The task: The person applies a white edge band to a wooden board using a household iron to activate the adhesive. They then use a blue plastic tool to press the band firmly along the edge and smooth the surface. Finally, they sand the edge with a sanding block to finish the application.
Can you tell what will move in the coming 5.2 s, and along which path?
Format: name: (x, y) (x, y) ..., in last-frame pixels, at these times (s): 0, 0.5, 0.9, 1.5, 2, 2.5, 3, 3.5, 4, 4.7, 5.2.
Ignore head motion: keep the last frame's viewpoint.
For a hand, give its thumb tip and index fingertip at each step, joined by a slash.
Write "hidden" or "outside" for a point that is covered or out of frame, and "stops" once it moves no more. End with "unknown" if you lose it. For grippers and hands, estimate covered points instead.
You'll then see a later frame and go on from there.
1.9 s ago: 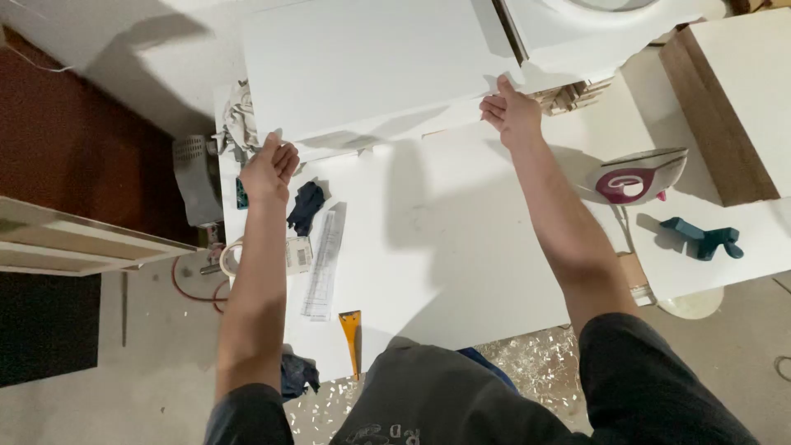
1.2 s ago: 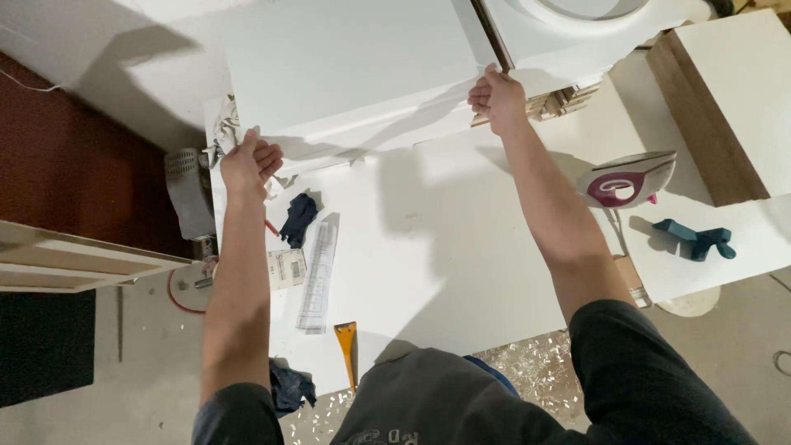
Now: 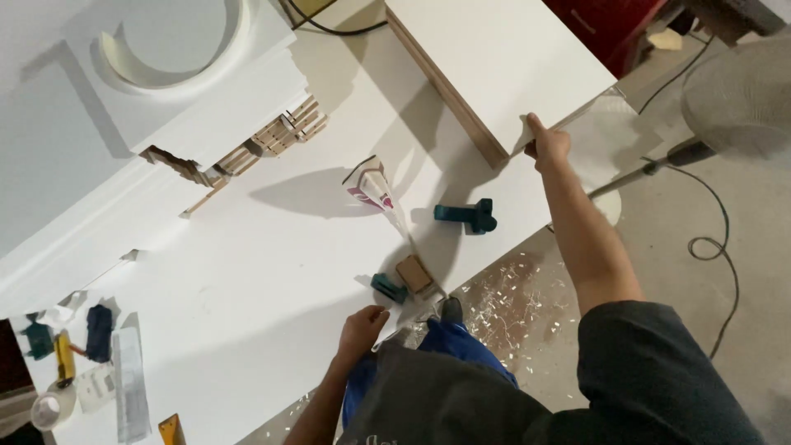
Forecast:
white laminated board: (501, 56) (536, 104) (546, 123) (337, 188) (228, 300) (246, 295) (233, 309) (238, 303) (242, 304) (220, 315) (220, 315)
white edge band strip: hidden hidden hidden hidden hidden hidden hidden hidden (162, 89) (122, 405) (200, 385)
left hand: (390, 312)/(384, 308) (437, 279)/(433, 275) (471, 214)/(466, 206) (200, 305)/(159, 278) (166, 388)/(150, 395) (178, 378)/(164, 381) (167, 382)/(147, 384) (148, 395)/(118, 390) (146, 401)/(123, 401) outside outside
right hand: (530, 112)/(539, 137) (591, 168)/(581, 182) (618, 198)/(606, 198) (495, 172)/(504, 157) (316, 251)/(325, 220) (301, 257)/(323, 249) (263, 225)/(265, 211) (244, 60)/(238, 56) (176, 86)/(179, 82) (168, 368)/(176, 358) (298, 311)/(301, 305)

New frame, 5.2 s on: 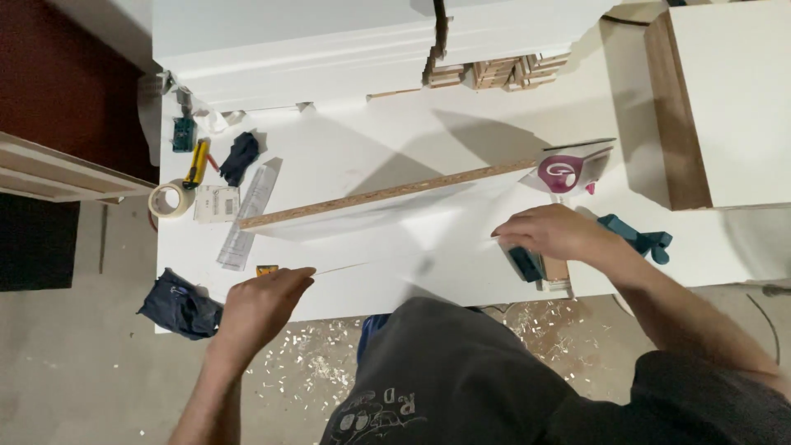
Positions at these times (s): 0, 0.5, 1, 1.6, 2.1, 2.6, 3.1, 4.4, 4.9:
white edge band strip: (405, 253) (388, 193) (389, 193) (387, 191) stops
folded printed paper strip: (248, 214) (248, 214) (248, 214) (248, 214) (255, 193) (261, 201) (256, 198) (431, 183) (474, 174)
left hand: (301, 276)/(311, 270) (246, 228)/(244, 218) (244, 225)/(240, 216) (244, 217)/(240, 215) (238, 215)/(241, 214) (244, 217)/(242, 216) (239, 230)/(239, 215) (381, 199)/(388, 191) (427, 188)/(432, 184)
right hand: (511, 237)/(504, 234) (527, 167)/(524, 158) (527, 163)/(527, 158) (529, 159)/(528, 155) (527, 157)/(530, 157) (531, 155)/(534, 155) (535, 154)/(537, 147) (528, 155)/(529, 150) (540, 151)/(541, 143)

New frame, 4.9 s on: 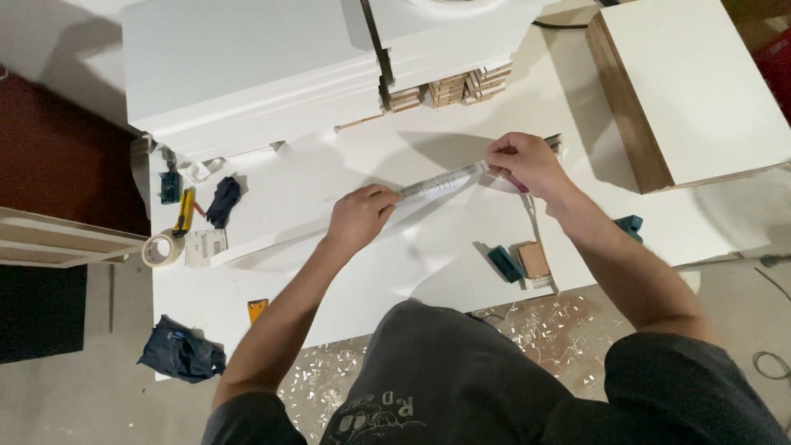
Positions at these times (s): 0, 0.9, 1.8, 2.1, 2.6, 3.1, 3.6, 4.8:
white edge band strip: (352, 210) (351, 211) (353, 207) (348, 213) (341, 212) stops
folded printed paper strip: (433, 188) (419, 192) (428, 185) (428, 184) (428, 182) (405, 204) stops
purple and white iron: (525, 171) (525, 171) (532, 167) (542, 144) (525, 155) (485, 163) (420, 185) (506, 158)
left hand: (391, 207)/(396, 202) (371, 213)/(374, 214) (402, 196)/(401, 199) (403, 196)/(403, 198) (405, 195)/(405, 196) (404, 202)/(404, 200) (329, 228)/(330, 224) (322, 226)/(323, 229)
right hand: (489, 158)/(490, 151) (481, 174)/(479, 171) (529, 192)/(539, 178) (550, 144)/(562, 151) (502, 139)/(529, 133) (461, 161)/(486, 143) (384, 181)/(415, 163) (474, 147)/(508, 134)

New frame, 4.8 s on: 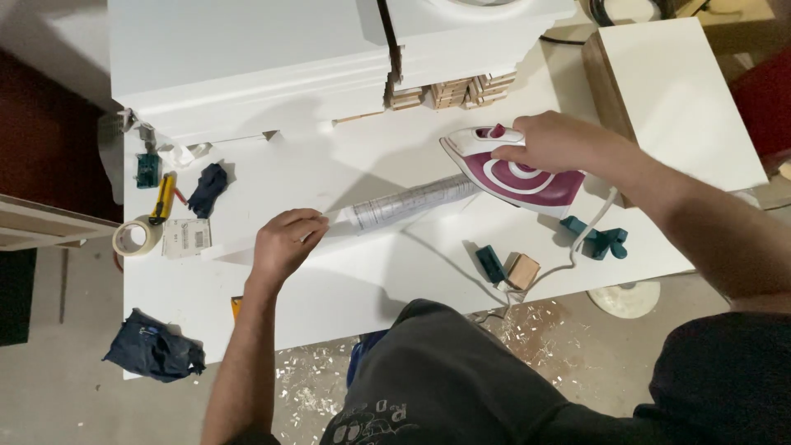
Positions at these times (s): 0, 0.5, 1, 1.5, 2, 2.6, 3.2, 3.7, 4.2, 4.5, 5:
white edge band strip: (340, 216) (335, 218) (328, 220) (333, 219) (343, 218) (336, 218) (331, 221) (336, 218) (339, 215) (325, 224) (325, 224)
folded printed paper strip: (414, 201) (414, 201) (414, 201) (414, 201) (414, 201) (414, 201) (414, 201) (414, 201) (414, 201) (394, 207) (365, 222)
purple and white iron: (515, 171) (446, 186) (390, 203) (432, 191) (531, 170) (460, 183) (386, 207) (491, 175) (490, 175) (445, 186) (383, 206)
left hand: (323, 226)/(324, 229) (325, 229)/(326, 228) (323, 228)/(326, 226) (323, 227)/(325, 228) (322, 227)/(322, 229) (323, 229)/(324, 228) (323, 229)/(325, 228) (322, 225)/(321, 230) (322, 228)/(323, 229) (351, 236)/(345, 236) (334, 241)/(333, 244)
right hand: (491, 159)/(520, 148) (424, 179)/(456, 164) (366, 185)/(400, 178) (410, 185)/(444, 168) (507, 155)/(538, 146) (440, 168)/(464, 158) (356, 196)/(391, 179) (468, 164)/(498, 152) (465, 161)/(496, 154) (423, 172)/(451, 163) (360, 193)/(394, 179)

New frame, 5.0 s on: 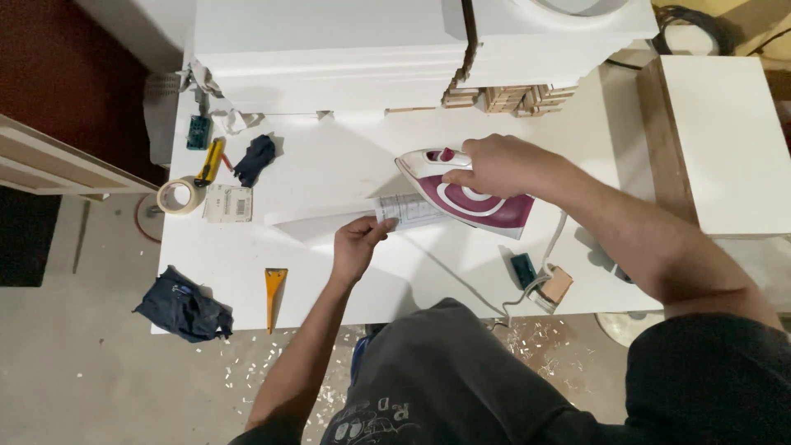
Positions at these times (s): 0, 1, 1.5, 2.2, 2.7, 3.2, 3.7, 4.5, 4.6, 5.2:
folded printed paper strip: (418, 210) (324, 229) (324, 229) (324, 229) (324, 229) (324, 229) (324, 229) (335, 218) (318, 222) (242, 244)
purple and white iron: (467, 192) (350, 207) (384, 201) (341, 215) (421, 202) (348, 214) (415, 201) (389, 202) (380, 204) (306, 215)
left hand: (394, 222)/(391, 226) (278, 221)/(271, 227) (288, 224)/(290, 218) (289, 228)/(289, 221) (290, 225)/(289, 220) (289, 224)/(289, 219) (289, 224)/(290, 218) (320, 230)/(319, 237) (310, 229)/(311, 233) (265, 242)/(284, 235)
right hand: (446, 176)/(474, 168) (322, 189)/(358, 181) (353, 190)/(390, 177) (315, 197)/(348, 192) (400, 181)/(434, 183) (320, 196)/(350, 189) (390, 181)/(426, 179) (367, 180)/(400, 181) (358, 184)/(390, 182) (280, 196)/(311, 191)

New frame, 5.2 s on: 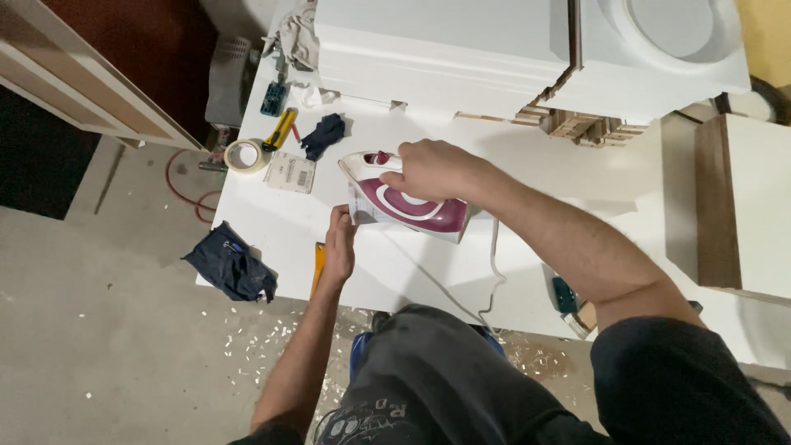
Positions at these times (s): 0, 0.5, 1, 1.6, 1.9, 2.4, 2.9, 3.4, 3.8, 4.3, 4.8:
folded printed paper strip: (368, 208) (371, 220) (371, 220) (371, 220) (371, 220) (371, 220) (371, 220) (382, 218) (428, 212) (558, 215) (661, 218)
purple and white iron: (405, 195) (380, 194) (379, 194) (380, 195) (383, 195) (413, 197) (374, 193) (400, 193) (452, 198) (537, 205) (613, 207)
left hand: (344, 215)/(360, 211) (339, 216)/(362, 210) (343, 217)/(361, 210) (342, 217)/(360, 210) (342, 217)/(359, 209) (342, 219)/(359, 208) (341, 216)/(358, 209) (364, 215)/(365, 210) (393, 211)/(391, 209) (466, 215)/(462, 216) (512, 214)/(506, 216)
right hand: (389, 171)/(412, 174) (360, 174)/(385, 173) (358, 174)/(382, 170) (358, 174)/(384, 173) (363, 173)/(385, 169) (394, 174)/(422, 175) (351, 173)/(377, 171) (382, 174)/(407, 172) (435, 175)/(457, 177) (526, 183)/(542, 183) (606, 187)/(615, 183)

